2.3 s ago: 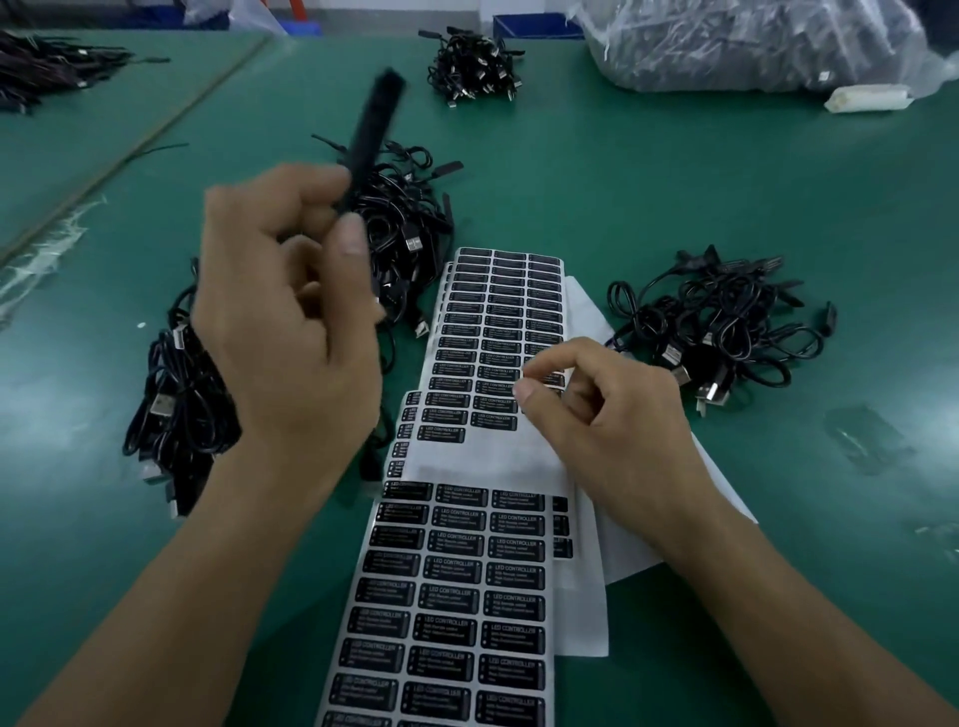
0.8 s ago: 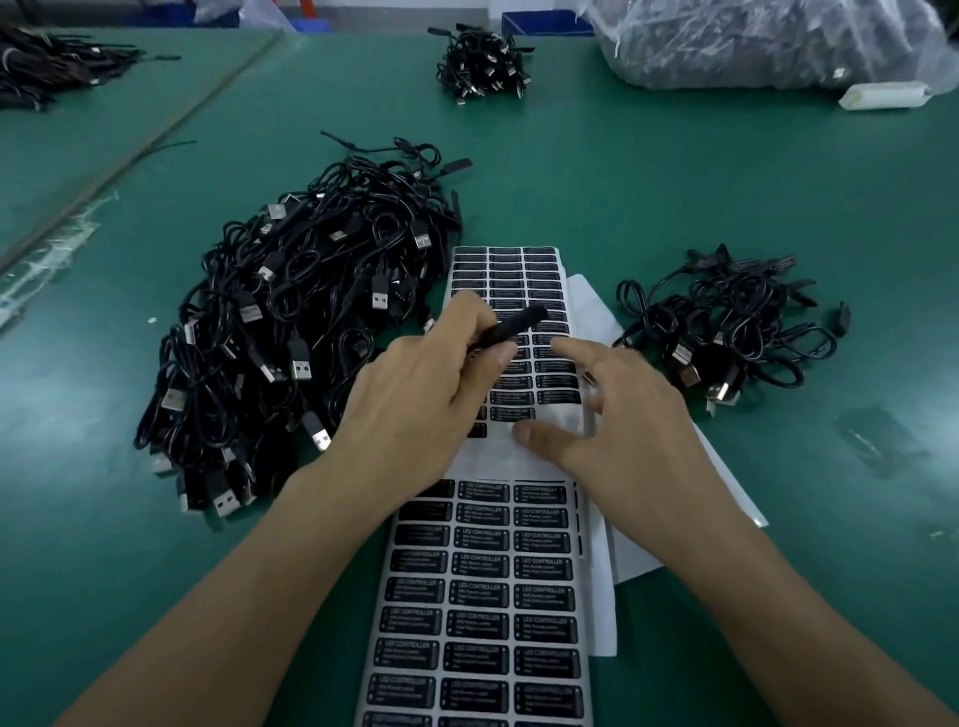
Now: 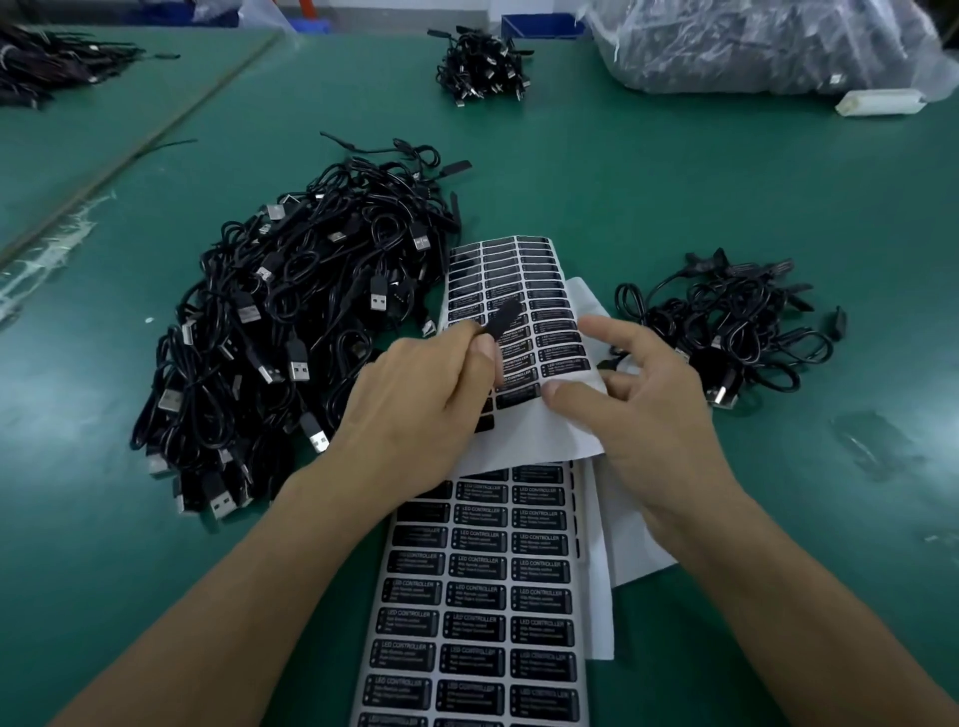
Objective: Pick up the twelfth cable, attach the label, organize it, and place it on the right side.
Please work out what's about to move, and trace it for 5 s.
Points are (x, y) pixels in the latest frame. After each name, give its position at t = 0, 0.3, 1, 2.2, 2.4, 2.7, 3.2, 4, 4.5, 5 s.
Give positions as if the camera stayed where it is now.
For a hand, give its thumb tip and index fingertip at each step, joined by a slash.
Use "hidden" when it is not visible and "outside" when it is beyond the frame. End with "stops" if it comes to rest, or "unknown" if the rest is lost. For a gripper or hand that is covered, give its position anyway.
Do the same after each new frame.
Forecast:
black USB cable with controller: (494, 325) (489, 325) (490, 332) (499, 339) (493, 337) (480, 330) (478, 328) (462, 315) (410, 285) (440, 298)
partly used sheet of black labels: (517, 352) (519, 351) (514, 355) (516, 359) (514, 360) (512, 360) (509, 360) (512, 356) (510, 350) (504, 321)
small black label sticker: (517, 396) (514, 399) (506, 405) (506, 407) hidden hidden hidden (500, 391) (497, 363) (511, 369)
left hand: (483, 328)/(486, 383) (517, 371)/(475, 387) (547, 406)/(500, 377) (542, 408)/(497, 394) (534, 415)/(482, 392) (513, 406)/(507, 389) (514, 407)/(477, 385) (482, 385)/(433, 368) (469, 353)/(405, 334) (499, 372)/(433, 352)
right hand: (543, 389)/(573, 319) (533, 393)/(563, 321) (538, 390)/(552, 331) (551, 390)/(551, 312) (548, 392)/(545, 312) (545, 393)/(546, 315) (540, 402)/(548, 321) (531, 401)/(552, 316) (512, 428)/(532, 350) (515, 392)/(527, 382)

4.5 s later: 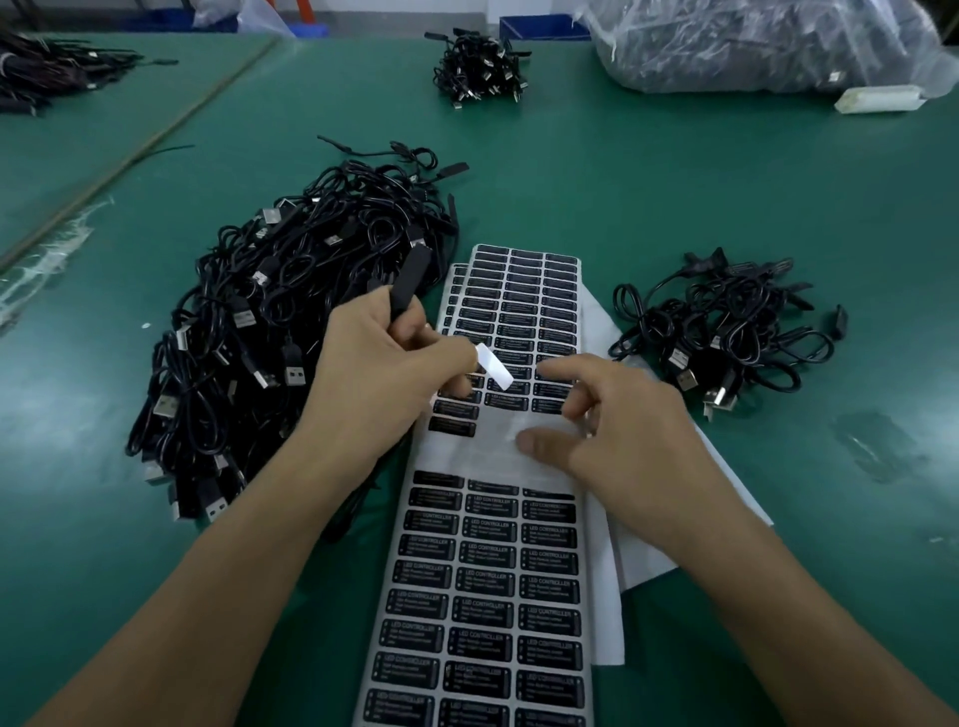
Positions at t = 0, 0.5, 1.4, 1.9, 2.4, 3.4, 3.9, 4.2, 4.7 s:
black USB cable with controller: (405, 288) (435, 301) (451, 304) (464, 303) (515, 355) (447, 459) stops
partly used sheet of black labels: (506, 352) (500, 324) stops
small black label sticker: (493, 366) (508, 372) (524, 362) (545, 355) (536, 340) (528, 356) stops
left hand: (465, 356)/(400, 337) (495, 375)/(428, 355) (505, 386)/(451, 357) (485, 325)/(485, 376) (504, 356)/(525, 396) (515, 400)/(527, 371) (517, 401)/(523, 372) (520, 403)/(530, 375) (522, 401)/(532, 375)
right hand: (509, 431)/(529, 352) (512, 395)/(523, 385) (527, 363)/(525, 357) (547, 352)/(543, 377) (540, 347)/(538, 353) (537, 357)/(535, 367) stops

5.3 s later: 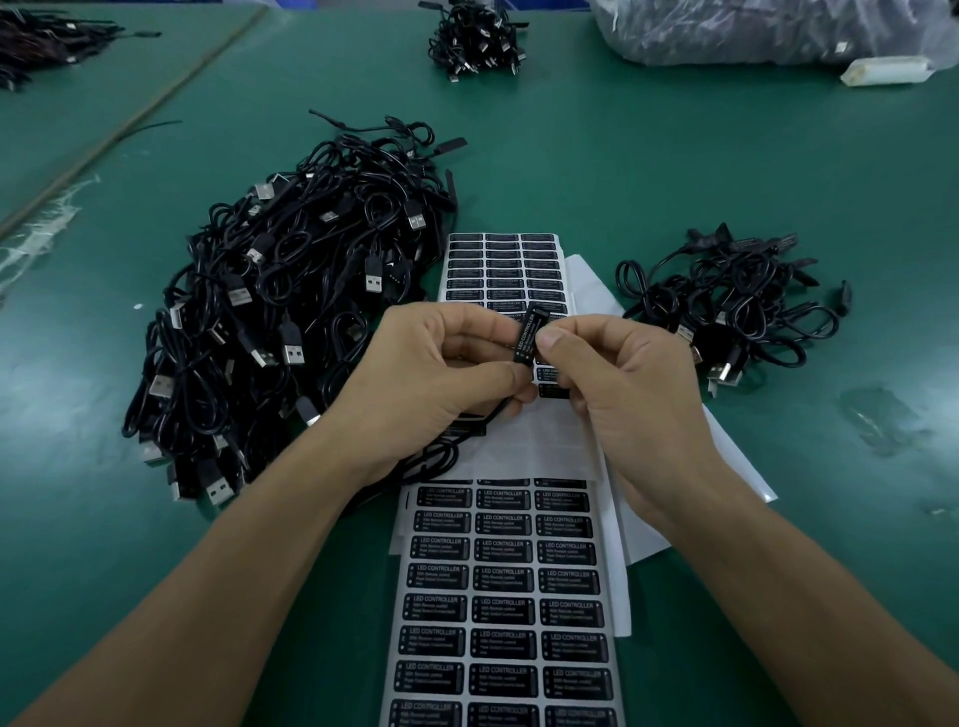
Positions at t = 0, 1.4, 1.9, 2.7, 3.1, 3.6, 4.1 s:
black USB cable with controller: (450, 441) (451, 445) (447, 446) (448, 458) (452, 458) (417, 422) (457, 408)
small black label sticker: (530, 333) (532, 338) (532, 337) (529, 335) (539, 328) (489, 249) (407, 260)
left hand: (530, 381)/(533, 349) (527, 385)/(525, 352) (530, 388)/(523, 350) (521, 366)/(523, 361) (524, 364)/(535, 362) (500, 266)/(504, 263) (401, 189)/(415, 232)
right hand: (537, 331)/(532, 346) (538, 332)/(533, 350) (536, 334)/(531, 352) (530, 345)/(532, 354) (519, 336)/(533, 315) (452, 400)/(466, 361) (457, 380)/(457, 415)

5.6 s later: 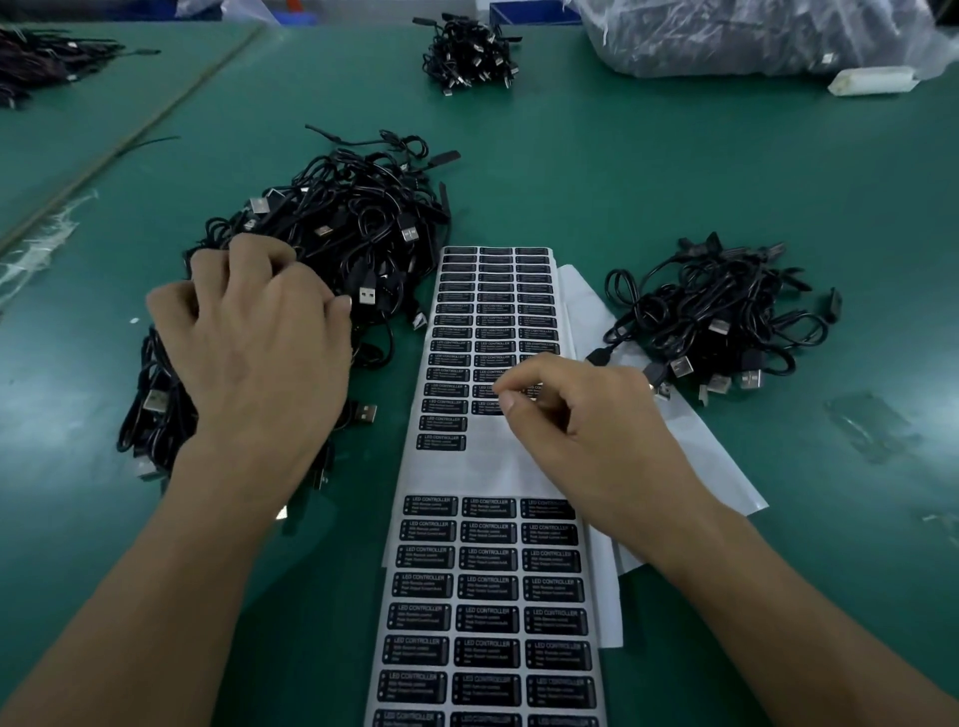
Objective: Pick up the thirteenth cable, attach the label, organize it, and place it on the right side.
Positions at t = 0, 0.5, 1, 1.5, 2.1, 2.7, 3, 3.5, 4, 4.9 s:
black USB cable with controller: hidden (449, 407) (460, 422) (477, 368) (463, 378) (482, 315) (425, 347) (404, 374) (343, 412) (376, 473)
partly used sheet of black labels: (485, 360) (485, 360) (485, 360) (485, 360) (485, 360) (485, 360) (485, 360) (485, 360) (485, 360) (504, 350)
left hand: (332, 294)/(316, 307) (456, 259)/(434, 261) (508, 291)/(501, 285) (511, 340)/(487, 338) (396, 237)/(359, 344) (365, 335)/(400, 331) (354, 236)/(429, 285) (359, 244)/(405, 254) (379, 248)/(434, 292) (456, 308)/(432, 357)
right hand: (509, 392)/(497, 399) (489, 403)/(491, 391) (455, 413)/(460, 399) (553, 331)/(539, 321) (458, 424)/(466, 381) (489, 373)/(496, 344) (467, 415)/(464, 363) (474, 410)/(468, 392) (447, 493)/(477, 355) (509, 420)/(549, 395)

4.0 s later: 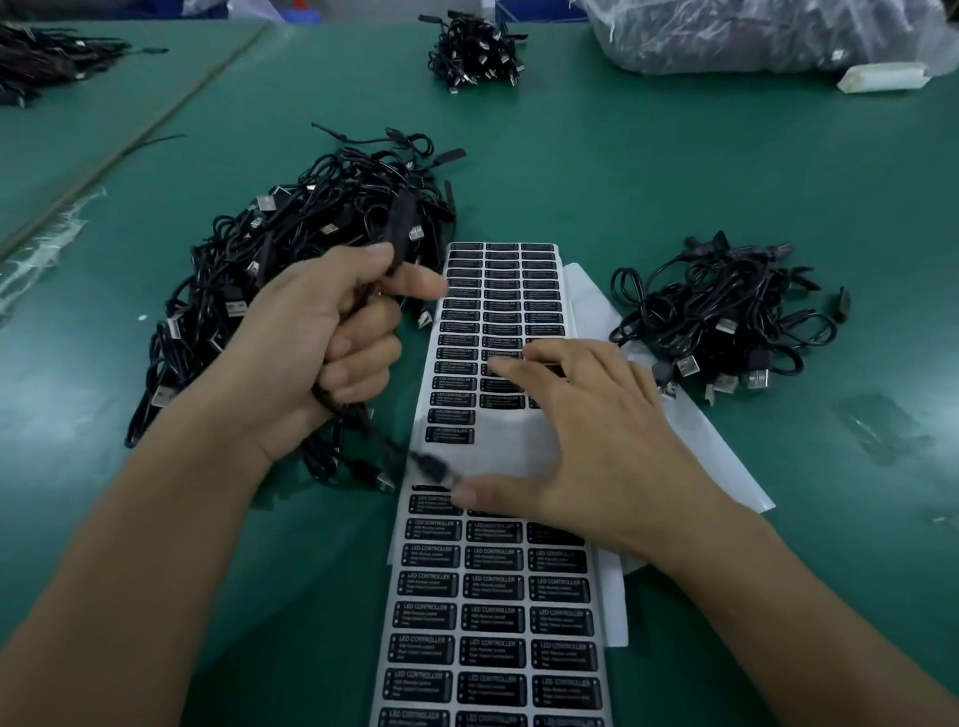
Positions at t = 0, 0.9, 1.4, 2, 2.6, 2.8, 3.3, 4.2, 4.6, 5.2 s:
black USB cable with controller: (348, 408) (380, 469) (389, 500) (389, 514) (391, 526) (394, 527) (362, 449) (405, 479) (404, 488) (402, 514)
partly used sheet of black labels: (491, 348) (509, 347) (513, 317) (520, 324) (519, 325) (521, 326) (506, 328) (504, 305) stops
small black label sticker: (448, 435) (448, 435) (448, 435) hidden hidden hidden (474, 357) (521, 356) (523, 345) (576, 264)
left hand: (385, 245)/(439, 289) (461, 305)/(437, 354) (539, 435)/(465, 362) (536, 425)/(459, 363) (509, 412)/(467, 377) (497, 395)/(466, 374) (445, 343)/(384, 316) (504, 348)/(436, 324) (510, 376)/(444, 333) (489, 326)/(484, 360)
right hand: (451, 489)/(481, 352) (513, 417)/(553, 393) (537, 371)/(574, 320) (530, 387)/(569, 301) (531, 388)/(527, 329) (532, 384)/(535, 325) (502, 381)/(517, 352) (526, 364)/(522, 386) (523, 354)/(515, 358) (538, 321)/(568, 272)

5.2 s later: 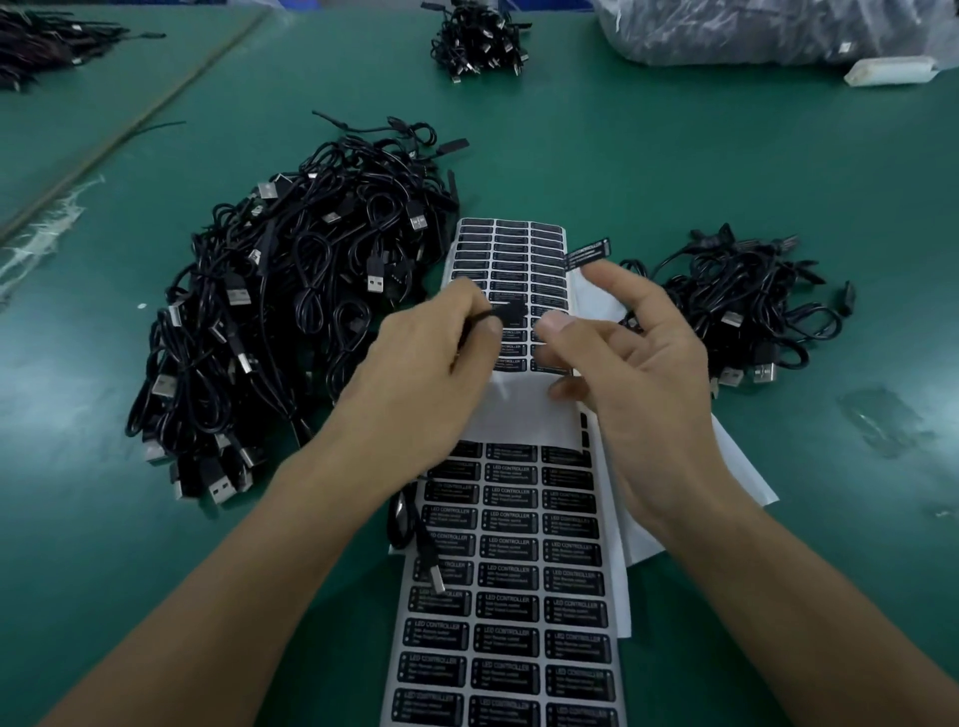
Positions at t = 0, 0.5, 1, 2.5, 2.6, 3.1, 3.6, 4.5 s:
black USB cable with controller: (405, 507) (407, 493) (409, 498) (449, 468) (450, 467) (448, 470) (447, 470) (444, 478)
small black label sticker: (586, 253) (616, 253) (554, 295) (547, 315) stops
left hand: (493, 318)/(488, 352) (525, 334)/(530, 355) (532, 325)/(541, 326) (544, 356)/(536, 345) (546, 356)/(538, 343) (543, 360)/(539, 344) (523, 349)/(532, 346) (533, 351)/(540, 352)
right hand: (544, 313)/(574, 263) (560, 312)/(610, 263) (553, 316)/(545, 320) (544, 325)/(541, 332) (545, 324)/(542, 331) (542, 330)/(536, 341) (539, 326)/(531, 344) (541, 333)/(541, 345)

